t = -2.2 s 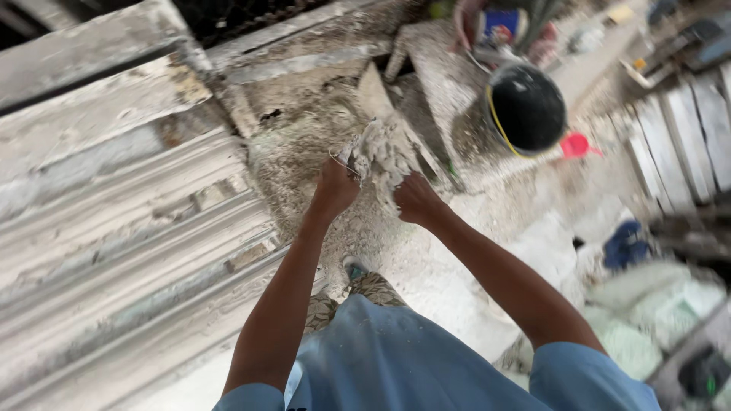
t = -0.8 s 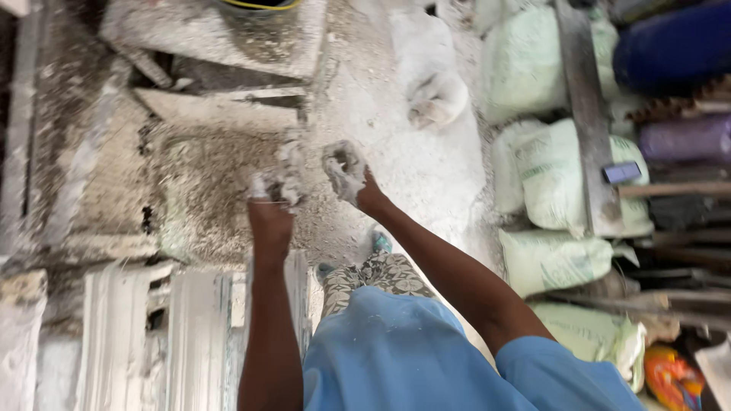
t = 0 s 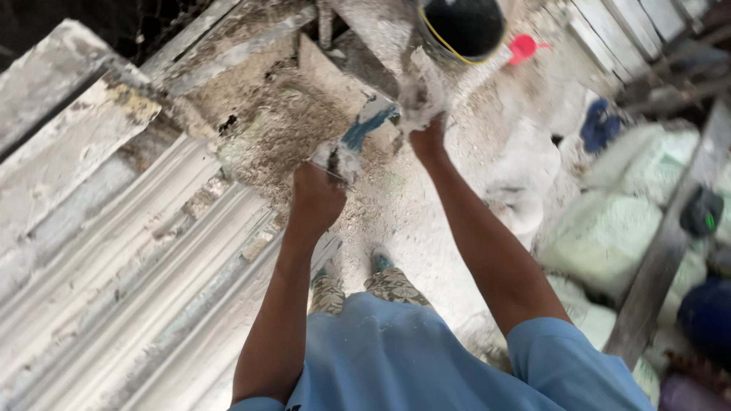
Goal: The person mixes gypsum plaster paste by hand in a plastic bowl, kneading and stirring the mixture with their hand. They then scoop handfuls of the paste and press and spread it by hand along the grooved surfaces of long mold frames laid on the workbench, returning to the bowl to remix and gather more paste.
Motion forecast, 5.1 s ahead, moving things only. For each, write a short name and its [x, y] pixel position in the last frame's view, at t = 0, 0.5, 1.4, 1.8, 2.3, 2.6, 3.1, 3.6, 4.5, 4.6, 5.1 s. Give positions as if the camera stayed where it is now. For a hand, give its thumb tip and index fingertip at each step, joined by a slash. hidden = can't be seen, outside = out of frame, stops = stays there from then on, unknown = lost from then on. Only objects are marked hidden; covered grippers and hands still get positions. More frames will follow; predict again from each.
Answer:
blue plastic scraper: [365, 126] [334, 189] outside outside outside outside outside outside outside outside outside
left hand: [337, 176]/[346, 169] [335, 243]/[334, 241] outside outside outside outside outside outside outside outside outside
right hand: [403, 101]/[408, 86] [351, 141]/[353, 141] outside outside outside outside outside outside outside outside outside

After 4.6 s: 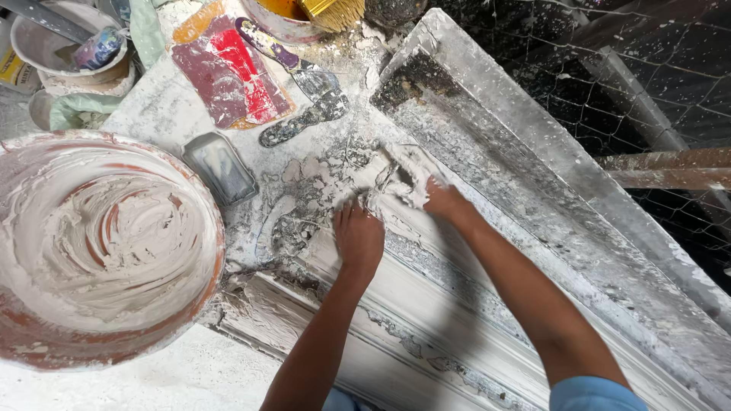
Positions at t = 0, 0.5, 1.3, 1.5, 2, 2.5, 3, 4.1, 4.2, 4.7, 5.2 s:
blue plastic scraper: [380, 183] [382, 187] [402, 200] [365, 167] [371, 177] [431, 226] [495, 270] [687, 408] outside outside outside
left hand: [372, 216]/[361, 201] [373, 219]/[366, 199] [388, 241]/[384, 243] [352, 210]/[343, 195] [363, 220]/[356, 209] [418, 264]/[416, 255] [486, 303]/[486, 292] outside outside outside outside
right hand: [422, 206]/[425, 178] [430, 209]/[434, 180] [436, 227]/[439, 204] [402, 199]/[406, 175] [400, 202]/[405, 176] [435, 238]/[439, 199] [499, 279]/[506, 249] outside/[699, 392] outside/[709, 403] outside outside

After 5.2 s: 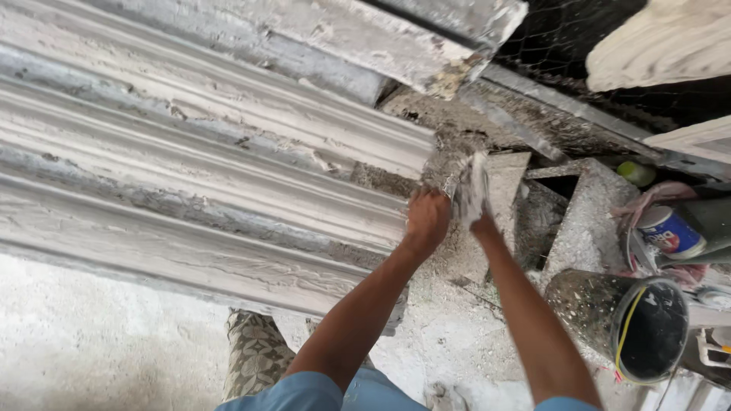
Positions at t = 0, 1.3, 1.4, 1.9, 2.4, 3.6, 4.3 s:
blue plastic scraper: [452, 188] [14, 262] outside outside outside outside hidden
left hand: [446, 203]/[447, 204] [60, 286]/[67, 276] outside outside outside outside outside
right hand: [451, 189]/[465, 159] [195, 172]/[193, 179] [108, 202]/[104, 205] outside outside outside outside

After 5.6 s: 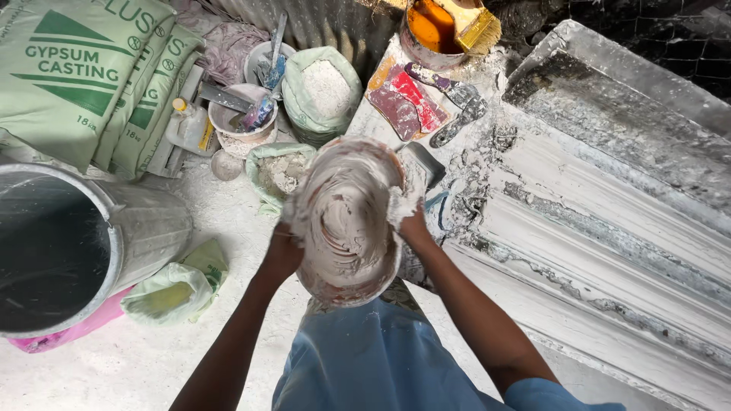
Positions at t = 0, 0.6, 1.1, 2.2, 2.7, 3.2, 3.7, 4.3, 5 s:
orange plastic bowl of plaster: [348, 221] [355, 228] [353, 240] [355, 210] [362, 210] [365, 215] [360, 223] [365, 218] [362, 215]
black plaster-crusted putty knife: [458, 123] [458, 123] [481, 123] [406, 191] [366, 194] [388, 180] [412, 194] [381, 203] hidden
left hand: [309, 238]/[313, 222] [383, 125]/[384, 122] [455, 147]/[461, 138] [387, 176]/[379, 175] [336, 190]/[336, 186] [379, 172]/[372, 173] [400, 186]/[393, 186] [363, 196]/[370, 192] [410, 241]/[412, 239]
right hand: [392, 190]/[407, 176] [412, 254]/[419, 237] [404, 280]/[414, 268] [406, 223]/[416, 209] [420, 220]/[430, 204] [426, 224]/[437, 209] [429, 220]/[428, 200] [435, 225]/[442, 211] [429, 224]/[433, 210]

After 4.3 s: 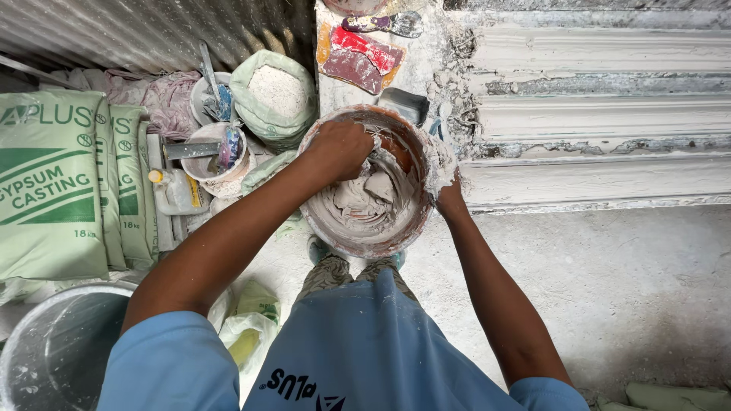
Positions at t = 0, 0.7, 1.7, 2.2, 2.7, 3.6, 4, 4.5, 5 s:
black plaster-crusted putty knife: [375, 154] hidden [376, 196] [397, 195] [395, 183] [397, 155] [378, 143] [374, 139] [372, 149]
left hand: [355, 160]/[359, 154] [418, 176]/[418, 174] [411, 219]/[411, 217] [385, 220]/[389, 217] [389, 210]/[391, 208] [404, 190]/[395, 174] [383, 162]/[378, 160] [367, 149]/[364, 151] [359, 159]/[356, 157]
right hand: [432, 154]/[432, 140] [426, 156]/[423, 143] [418, 151]/[412, 139] [418, 148]/[411, 137] [422, 148]/[416, 137] [420, 156]/[417, 141] stops

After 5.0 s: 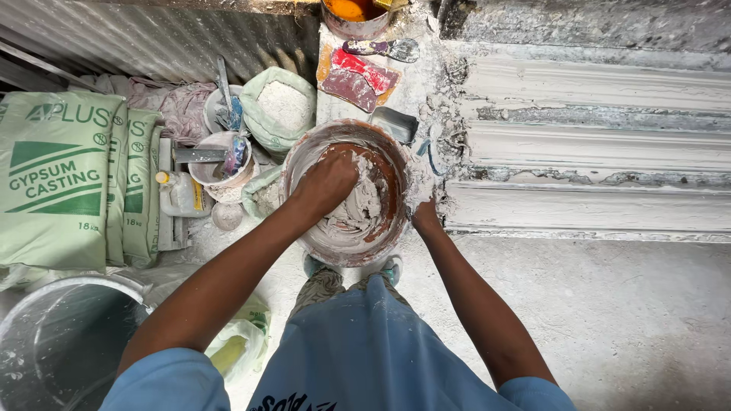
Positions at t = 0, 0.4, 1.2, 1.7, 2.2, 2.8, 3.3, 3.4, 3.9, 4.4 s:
orange plastic bowl of plaster: [347, 193] [346, 190] [345, 188] [339, 197] [353, 169] [352, 164] [349, 159] [346, 157] [350, 161] [352, 160]
black plaster-crusted putty knife: [361, 166] [363, 159] [336, 166] [314, 186] [360, 195] [356, 223] [321, 196] [347, 229] [314, 202] [338, 136]
left hand: [348, 174]/[346, 172] [352, 168]/[347, 175] [327, 177]/[324, 179] [286, 197]/[289, 190] [363, 214]/[356, 221] [352, 236]/[352, 236] [316, 223]/[312, 229] [319, 249]/[316, 248] [295, 201]/[300, 199] [315, 154]/[313, 159]
right hand: [411, 173]/[409, 161] [404, 173]/[408, 159] [393, 184]/[404, 169] [391, 172]/[392, 157] [388, 146]/[389, 128] [388, 133]/[402, 114] [382, 121]/[394, 105] [378, 122]/[389, 105] [384, 128]/[391, 112] [383, 128]/[395, 111]

